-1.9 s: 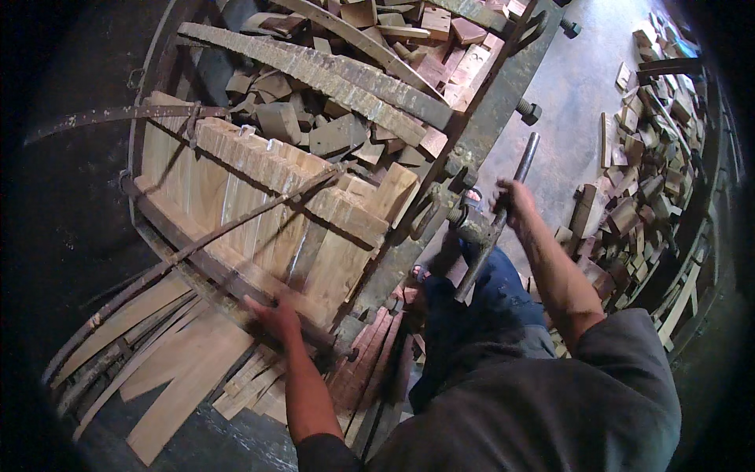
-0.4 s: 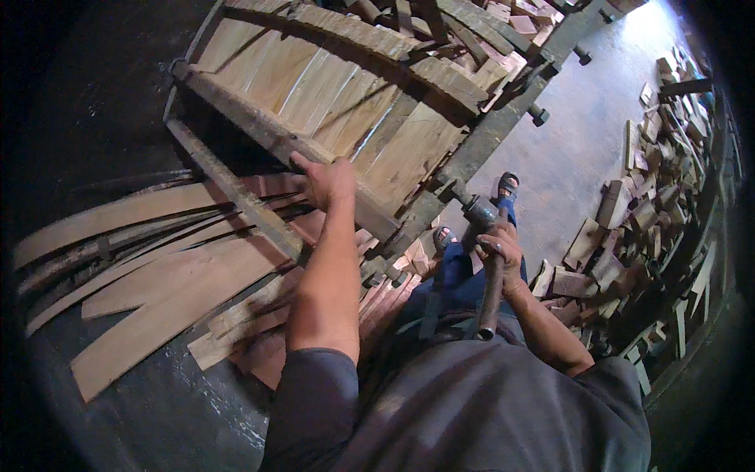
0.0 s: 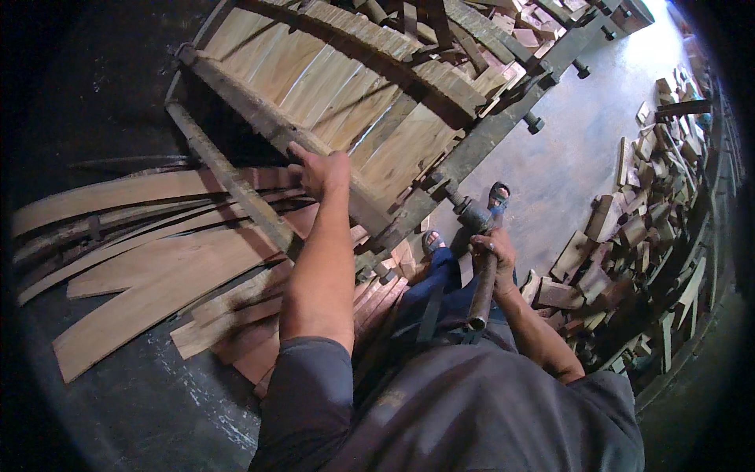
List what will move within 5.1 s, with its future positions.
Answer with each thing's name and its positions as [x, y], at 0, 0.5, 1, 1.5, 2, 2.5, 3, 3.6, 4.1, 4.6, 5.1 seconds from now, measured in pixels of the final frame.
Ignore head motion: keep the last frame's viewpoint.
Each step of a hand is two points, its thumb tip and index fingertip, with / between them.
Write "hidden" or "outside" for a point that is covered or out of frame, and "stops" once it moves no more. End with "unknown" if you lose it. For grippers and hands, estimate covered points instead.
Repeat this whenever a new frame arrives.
metal T-handle socket wrench: [486, 260] [560, 238] [508, 133] [395, 89] [344, 136] [344, 136] [344, 136] [344, 136] hidden hidden hidden
left hand: [329, 158]/[285, 145] [341, 158]/[295, 155] [349, 161]/[296, 161] [351, 158]/[304, 155] [353, 160]/[311, 155] [394, 208]/[362, 202] [404, 215]/[391, 206] [510, 332]/[502, 334] [483, 307]/[480, 304] [520, 285]/[523, 292] [488, 300]/[486, 302]
right hand: [476, 243]/[476, 239] [533, 232]/[536, 227] [494, 128]/[503, 120] [368, 95]/[374, 82] [447, 196]/[438, 167] [397, 191]/[388, 170] [397, 163]/[398, 150] [431, 298]/[416, 297] [467, 238]/[458, 230] [436, 249]/[433, 243] [447, 304]/[441, 307]

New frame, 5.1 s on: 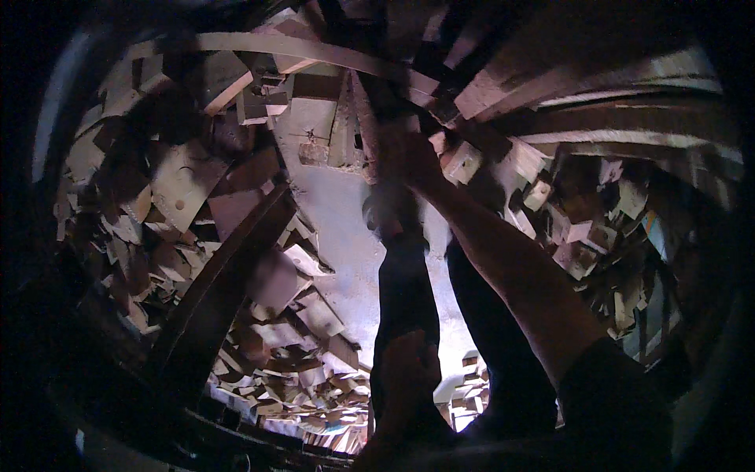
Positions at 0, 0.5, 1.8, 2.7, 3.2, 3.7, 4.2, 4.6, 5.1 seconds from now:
long wooden wedge: [366, 124] [357, 118] [387, 137] hidden hidden hidden hidden hidden hidden
left hand: [432, 348]/[425, 337] [422, 277]/[413, 267] [413, 254]/[403, 240] [430, 265]/[420, 256] [440, 364]/[437, 350] [440, 419]/[434, 407] [468, 425]/[468, 413] [497, 418]/[501, 402] [493, 444]/[497, 430]
right hand: [390, 159]/[389, 140] [360, 118]/[366, 85] [404, 178]/[401, 162] [490, 258]/[487, 252] [516, 318]/[513, 306] [526, 351]/[522, 333] [417, 424]/[413, 410] [363, 447]/[358, 438] [369, 453]/[366, 445]

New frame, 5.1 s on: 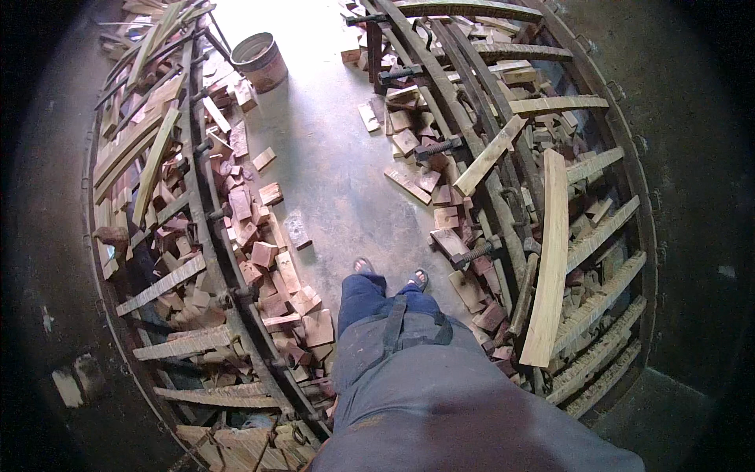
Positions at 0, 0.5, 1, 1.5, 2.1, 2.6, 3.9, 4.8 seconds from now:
long wooden wedge: hidden hidden hidden hidden hidden hidden [220, 34] [185, 71]
short wooden wedge: hidden hidden hidden hidden [359, 69] [380, 107] [262, 14] hidden
left hand: [344, 379]/[342, 375] [290, 284]/[291, 281] [257, 160]/[256, 161] [268, 125]/[267, 131] [285, 125]/[282, 121] [286, 113]/[280, 111] [228, 29]/[221, 35] [178, 74]/[168, 81]
right hand: [458, 294]/[458, 289] [344, 198]/[345, 195] [320, 136]/[322, 136] [424, 183]/[425, 190] [344, 101]/[348, 103] [391, 124]/[394, 124] [268, 24]/[267, 27] [263, 69]/[265, 72]

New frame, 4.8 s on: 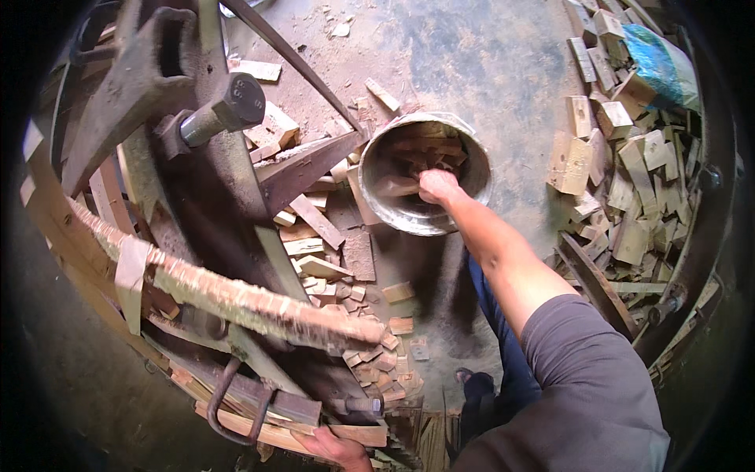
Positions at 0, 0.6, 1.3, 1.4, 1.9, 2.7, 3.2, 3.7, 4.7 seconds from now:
long wooden wedge: [348, 434] [350, 430] [348, 430] [350, 433] [314, 411] outside outside outside outside
pale wooden wedge: hidden hidden [427, 151] [428, 163] [441, 187] outside outside outside outside
left hand: [324, 427]/[298, 423] [329, 422]/[297, 418] [324, 420]/[292, 417] [323, 426]/[291, 422] [337, 407]/[298, 406] outside outside outside outside
right hand: [426, 188]/[425, 188] [428, 192]/[425, 185] [452, 175]/[452, 167] [449, 176]/[449, 172] [457, 206]/[457, 205] outside outside outside outside

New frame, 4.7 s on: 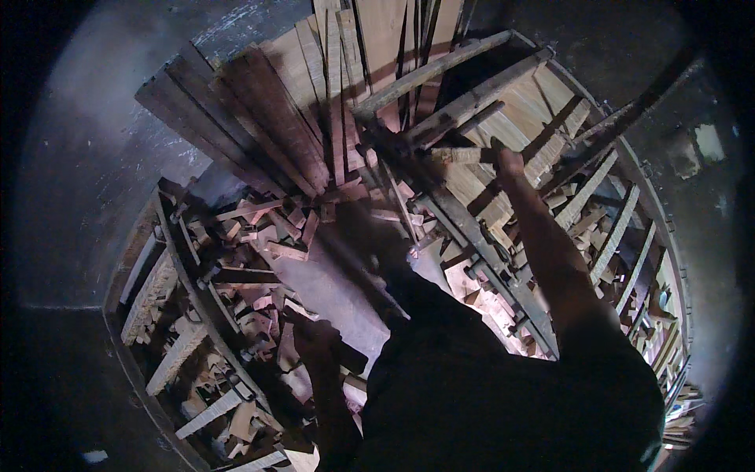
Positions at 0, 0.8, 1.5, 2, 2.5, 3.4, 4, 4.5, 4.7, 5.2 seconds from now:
metal T-handle socket wrench: [464, 130] [464, 130] [464, 130] [464, 130] [464, 130] [464, 130] [464, 130] [464, 130] [464, 130] [480, 153]
long wooden wedge: [330, 342] [299, 215] [458, 85] [504, 51] [529, 34] hidden hidden [540, 52] stops
pale wooden wedge: [460, 155] [431, 119] hidden hidden hidden hidden hidden [424, 128] stops
left hand: [327, 328]/[315, 326] [287, 188]/[292, 196] [448, 101]/[446, 101] [472, 120]/[472, 102] [471, 122]/[469, 105] [471, 115]/[471, 97] [473, 112]/[470, 100] [467, 115]/[464, 103] [462, 109]/[460, 97] [516, 142]/[506, 149]
right hand: [489, 142]/[493, 157] [413, 128]/[427, 120] [455, 124]/[453, 130] [500, 88]/[507, 84] [522, 61]/[532, 62] [516, 105]/[520, 109] [451, 156]/[464, 146] [476, 171]/[481, 180] [510, 112]/[516, 130] [454, 195]/[430, 231]

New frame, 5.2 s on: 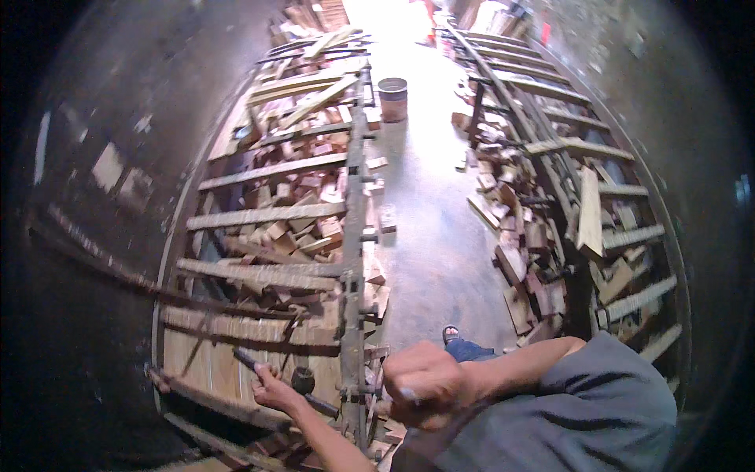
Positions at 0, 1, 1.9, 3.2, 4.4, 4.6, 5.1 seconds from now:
pale wooden wedge: [311, 435] [311, 435] [311, 435] [311, 435] [277, 421] [298, 426] [272, 429]
dark metal striking bar: hidden [591, 216] [579, 221] [541, 274] [235, 461] [225, 425] [231, 459]
left hand: [255, 366]/[267, 369] [471, 297]/[464, 306] [433, 323]/[424, 323] [417, 356]/[412, 352] [270, 399]/[264, 419] [288, 402]/[282, 422] [272, 406]/[261, 430]
right hand: [387, 408]/[420, 398] [561, 281]/[565, 277] [566, 233]/[572, 234] [520, 250]/[527, 255] [225, 433]/[222, 434] [198, 399]/[194, 397] [216, 432]/[215, 432]

